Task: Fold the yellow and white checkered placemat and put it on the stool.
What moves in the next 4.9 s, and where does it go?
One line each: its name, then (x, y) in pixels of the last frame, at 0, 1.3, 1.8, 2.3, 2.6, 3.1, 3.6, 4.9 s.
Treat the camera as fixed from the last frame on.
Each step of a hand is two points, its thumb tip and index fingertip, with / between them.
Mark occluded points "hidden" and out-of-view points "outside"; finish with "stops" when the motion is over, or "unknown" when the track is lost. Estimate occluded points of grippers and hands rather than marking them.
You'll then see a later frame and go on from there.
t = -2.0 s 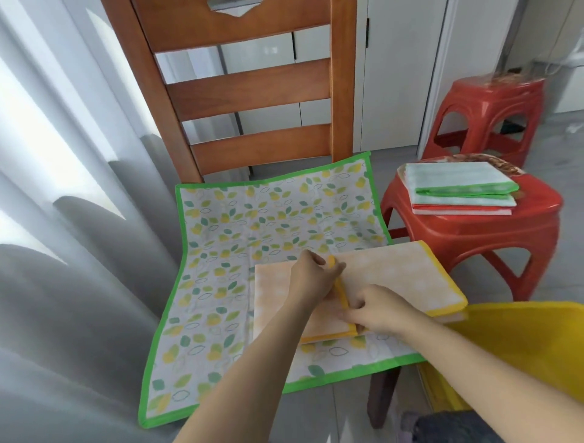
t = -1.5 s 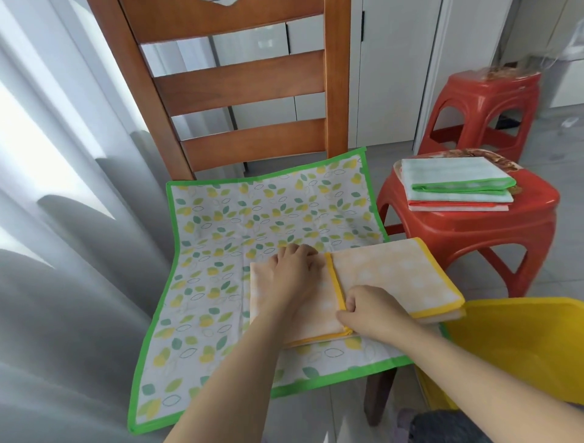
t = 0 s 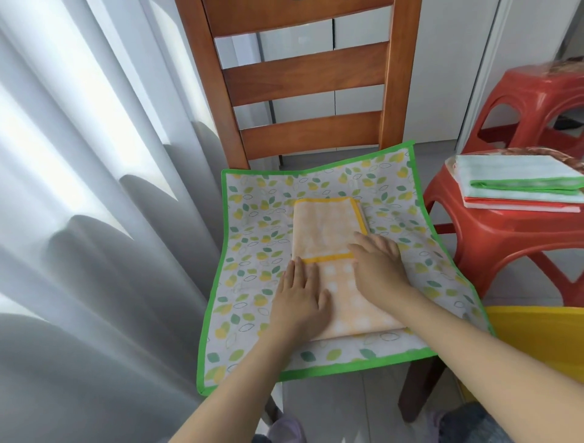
yellow and white checkered placemat: (338, 269) (338, 272) (337, 260) (349, 288) (346, 293) (342, 297) (341, 293) (499, 169)
left hand: (325, 287)/(310, 258) (297, 242)/(289, 244) (300, 234)/(294, 237) (290, 237)/(300, 251) (314, 264)/(310, 258) (335, 281)/(320, 252) (310, 286)/(297, 273) (490, 191)/(448, 150)
right hand: (357, 256)/(347, 237) (368, 239)/(374, 243) (364, 233)/(370, 232) (374, 227)/(368, 239) (359, 260)/(361, 251) (345, 274)/(346, 248) (372, 275)/(388, 259) (527, 183)/(558, 151)

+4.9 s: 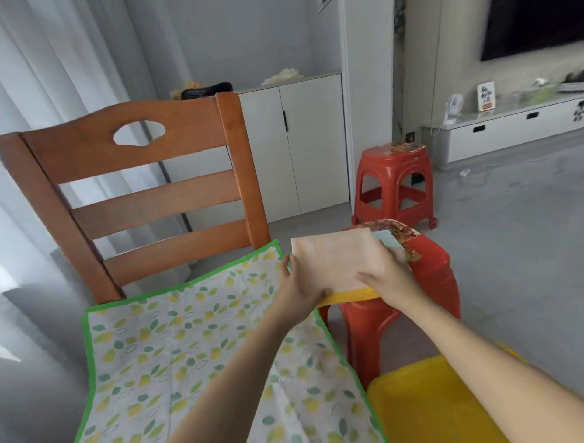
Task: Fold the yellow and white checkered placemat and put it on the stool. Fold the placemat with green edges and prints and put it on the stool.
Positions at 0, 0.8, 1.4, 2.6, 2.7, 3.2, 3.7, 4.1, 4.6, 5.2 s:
yellow and white checkered placemat: (336, 265) (357, 254) (361, 250) stops
green-edged lemon print placemat: (210, 361) (210, 361) (210, 361) (210, 361) (210, 361) (216, 356) (209, 352) (206, 354) (200, 352) (227, 346)
left hand: (331, 288)/(296, 254) (356, 269)/(325, 253) (318, 283)/(305, 266) outside outside outside outside outside outside (169, 385)/(166, 394)
right hand: (356, 275)/(371, 243) (377, 259)/(388, 246) (338, 291)/(338, 269) outside outside outside/(264, 441) (291, 440)/(285, 409) (326, 424)/(312, 404) (318, 387)/(317, 393) (272, 359)/(281, 354)

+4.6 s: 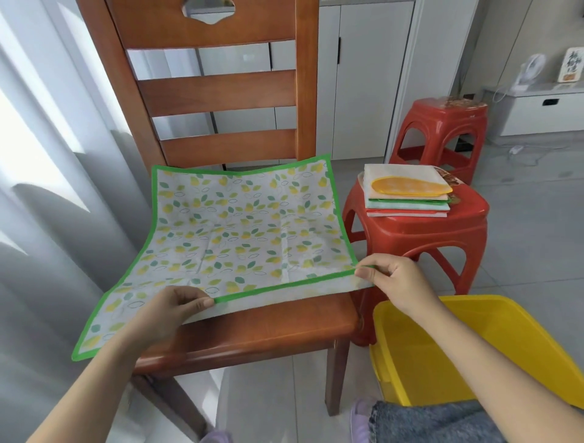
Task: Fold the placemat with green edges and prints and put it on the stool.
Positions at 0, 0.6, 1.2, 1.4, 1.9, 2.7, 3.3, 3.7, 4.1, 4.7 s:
green-edged lemon print placemat: (237, 242) (261, 245) (270, 252) (265, 265) (270, 275) (270, 269) (278, 269) (279, 266) (240, 275) (245, 281)
left hand: (215, 299)/(216, 307) (226, 240)/(221, 248) (245, 235)/(238, 241) (242, 239)/(236, 241) (241, 245)/(237, 247) (249, 281)/(240, 258) (235, 286)/(233, 265) (192, 299)/(188, 276) (192, 299)/(190, 274) (196, 298)/(192, 273)
right hand: (352, 269)/(352, 271) (318, 237)/(322, 241) (303, 230)/(307, 234) (303, 238)/(306, 242) (300, 241)/(302, 243) (273, 257)/(271, 240) (269, 280)/(268, 257) (268, 279)/(268, 257) (207, 296)/(211, 272) (288, 273)/(290, 251)

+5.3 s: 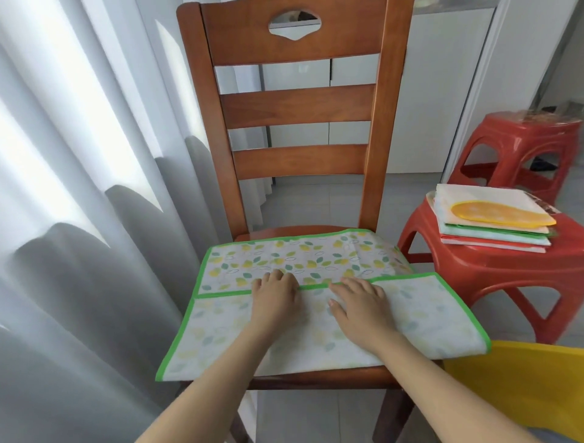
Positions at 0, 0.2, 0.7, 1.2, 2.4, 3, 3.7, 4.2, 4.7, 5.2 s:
green-edged lemon print placemat: (315, 303) (311, 303) (307, 296) (303, 308) (313, 323) (311, 328) (309, 324) (280, 313) (288, 314) (294, 317)
left hand: (293, 284)/(293, 283) (289, 253)/(289, 245) (292, 215)/(286, 218) (294, 248)/(287, 254) (295, 304)/(293, 287) (316, 318)/(297, 288) (303, 309)/(302, 282) (320, 287)/(295, 273) (337, 297)/(313, 267) (334, 294)/(316, 268)
right hand: (330, 296)/(328, 277) (329, 297)/(328, 278) (328, 298)/(328, 283) (340, 331)/(341, 312) (345, 328)/(355, 343) (352, 338)/(357, 344) (351, 302)/(370, 312) (346, 321)/(352, 287) (354, 293)/(347, 289) (348, 302)/(350, 295)

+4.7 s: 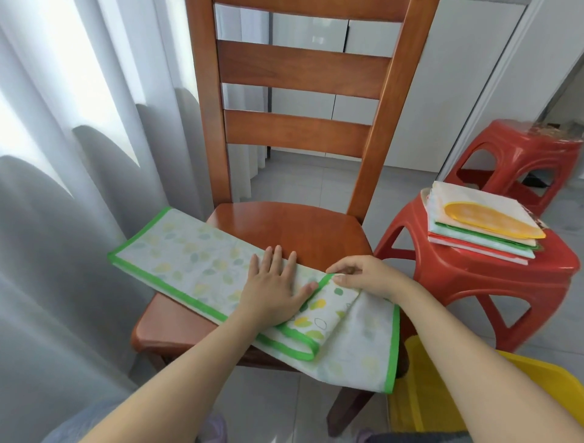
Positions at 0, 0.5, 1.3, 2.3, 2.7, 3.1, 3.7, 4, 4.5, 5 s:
green-edged lemon print placemat: (260, 292) (265, 296) (270, 297) (263, 290) (262, 294) (237, 291) (229, 292) (231, 294) stops
left hand: (314, 281)/(294, 247) (311, 278)/(297, 249) (302, 269)/(299, 248) (299, 282)/(289, 243) (297, 264)/(296, 247) (299, 262)/(276, 246) (355, 341)/(343, 277) (357, 339)/(343, 277) (357, 328)/(339, 265) (356, 326)/(336, 268)
right hand: (331, 280)/(325, 275) (324, 288)/(328, 282) (332, 264)/(343, 265) (378, 263)/(370, 274) (386, 319)/(380, 329) (367, 338)/(364, 288) (352, 289)/(361, 256) (364, 257)/(373, 262) (377, 241)/(385, 255) (378, 263)/(387, 281)

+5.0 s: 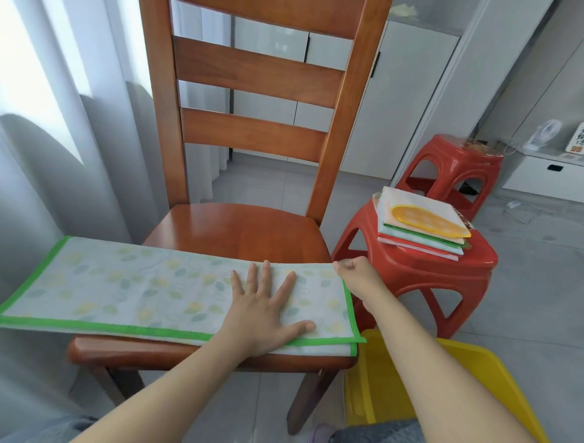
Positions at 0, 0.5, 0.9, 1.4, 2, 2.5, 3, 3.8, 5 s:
green-edged lemon print placemat: (190, 295) (188, 296) (176, 302) (174, 304) (167, 304) (210, 295) (263, 303) (278, 306) (262, 299)
left hand: (311, 321)/(293, 267) (288, 294)/(274, 262) (285, 285)/(269, 261) (284, 281)/(266, 260) (278, 284)/(259, 254) (271, 281)/(269, 254) (250, 276)/(244, 250) (159, 271)/(142, 250) (201, 203)/(195, 201)
right hand: (333, 261)/(340, 278) (323, 272)/(334, 252) (332, 274)/(339, 279) (330, 272)/(341, 291) (327, 279)/(335, 264) (307, 282)/(304, 261) (277, 277)/(276, 256) (216, 296)/(224, 266) (237, 257)/(234, 254)

